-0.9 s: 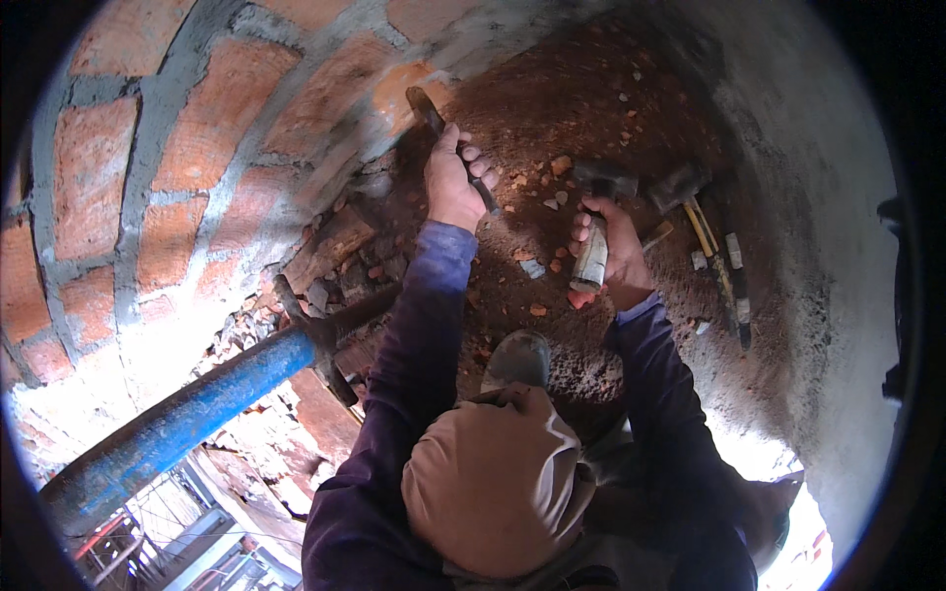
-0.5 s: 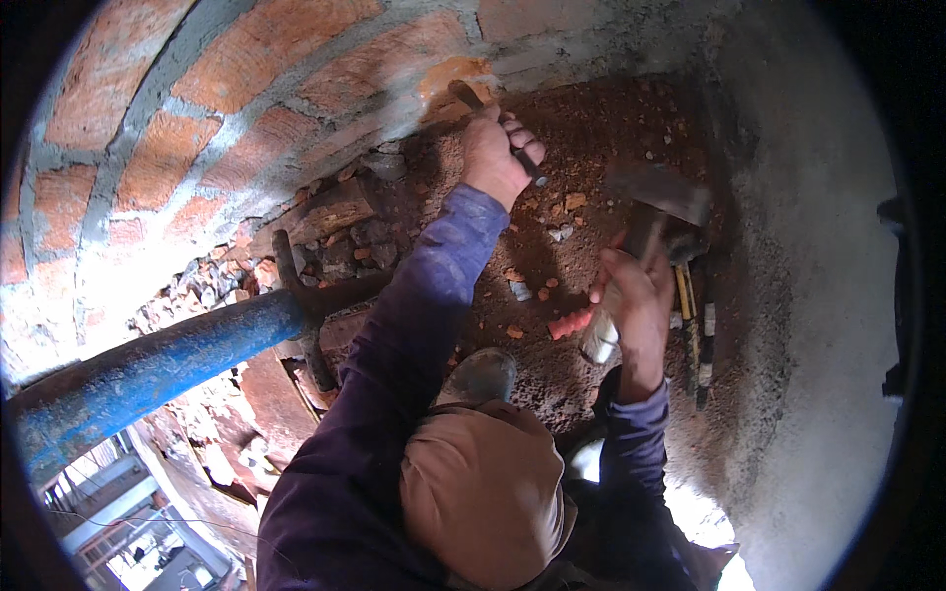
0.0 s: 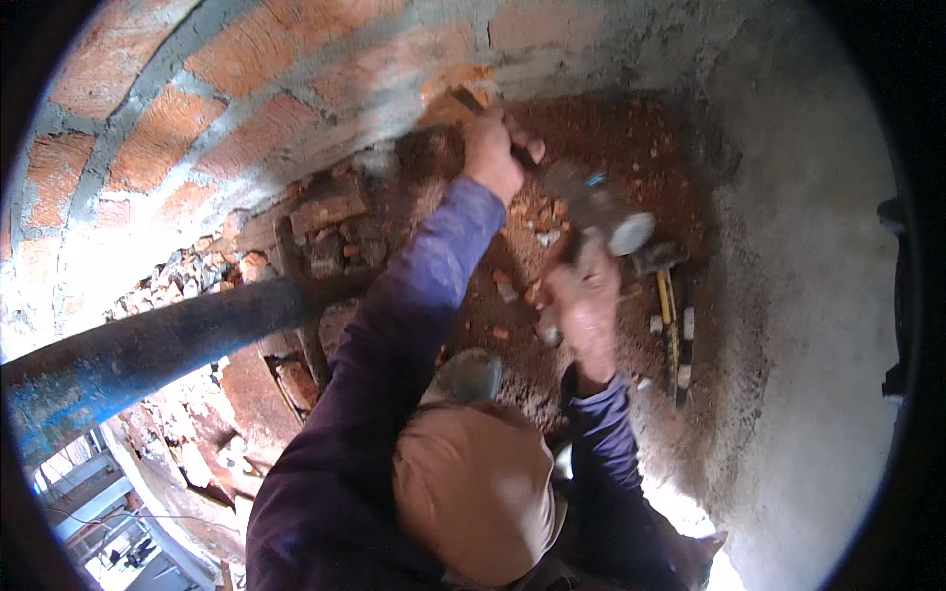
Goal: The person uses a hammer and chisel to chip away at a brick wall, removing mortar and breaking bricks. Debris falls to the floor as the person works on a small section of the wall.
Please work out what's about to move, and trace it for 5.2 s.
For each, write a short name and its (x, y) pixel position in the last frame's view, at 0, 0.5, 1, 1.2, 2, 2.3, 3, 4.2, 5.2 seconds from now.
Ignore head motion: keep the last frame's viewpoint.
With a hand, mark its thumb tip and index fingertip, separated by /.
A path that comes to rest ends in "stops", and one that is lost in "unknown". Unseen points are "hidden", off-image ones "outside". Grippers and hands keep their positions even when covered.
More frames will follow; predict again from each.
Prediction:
dark steel flat chisel: (497, 130) (494, 119) (500, 117) (497, 118) (452, 163) (457, 171) (469, 138) (474, 130) (467, 131)
club hammer with pale handle: (585, 236) (563, 237) (569, 232) (713, 266) (587, 270) (591, 267) (611, 313) (545, 237) (518, 231)
left hand: (499, 112)/(505, 116) (497, 100)/(503, 102) (497, 96)/(504, 99) (498, 100)/(503, 101) (459, 143)/(469, 163) (446, 143)/(473, 166) (449, 109)/(470, 122) (459, 100)/(476, 117) (458, 99)/(460, 119)
right hand: (554, 259)/(559, 255) (535, 261)/(536, 257) (536, 240)/(537, 247) (653, 279)/(651, 276) (571, 269)/(565, 274) (578, 262)/(578, 270) (540, 286)/(553, 285) (517, 256)/(519, 256) (500, 250)/(509, 232)

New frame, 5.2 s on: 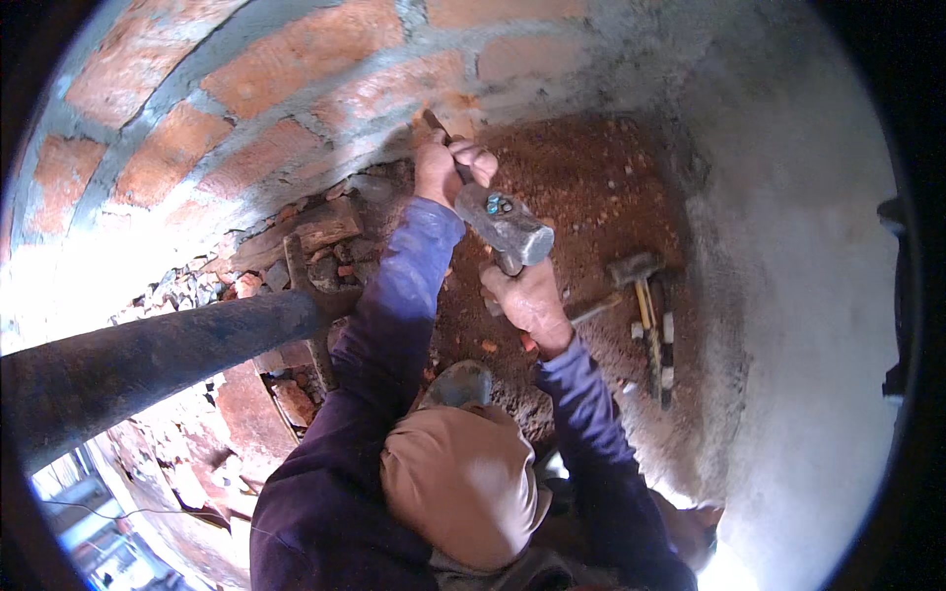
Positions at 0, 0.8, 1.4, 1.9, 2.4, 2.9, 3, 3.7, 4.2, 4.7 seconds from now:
dark steel flat chisel: (455, 157) (446, 154) (463, 181) (472, 175) (495, 158) (490, 152) stops
club hammer with pale handle: (506, 248) (578, 269) (569, 243) (590, 242) (639, 288) (653, 297) (558, 251) (589, 260) (562, 254) (547, 251)
left hand: (447, 126)/(449, 145) (442, 128)/(442, 145) (462, 152)/(465, 174) (477, 153)/(481, 173) (502, 139)/(507, 147) (499, 137)/(506, 137) (497, 134)/(505, 132) (487, 132)/(492, 140) (495, 135)/(501, 135) (497, 132)/(501, 138)
right hand: (490, 266)/(496, 250) (528, 279)/(530, 287) (538, 258)/(537, 272) (562, 247)/(556, 256) (608, 263)/(595, 265) (629, 271)/(621, 273) (532, 257)/(525, 260) (561, 266)/(554, 279) (535, 264)/(528, 276) (516, 251)/(510, 262)

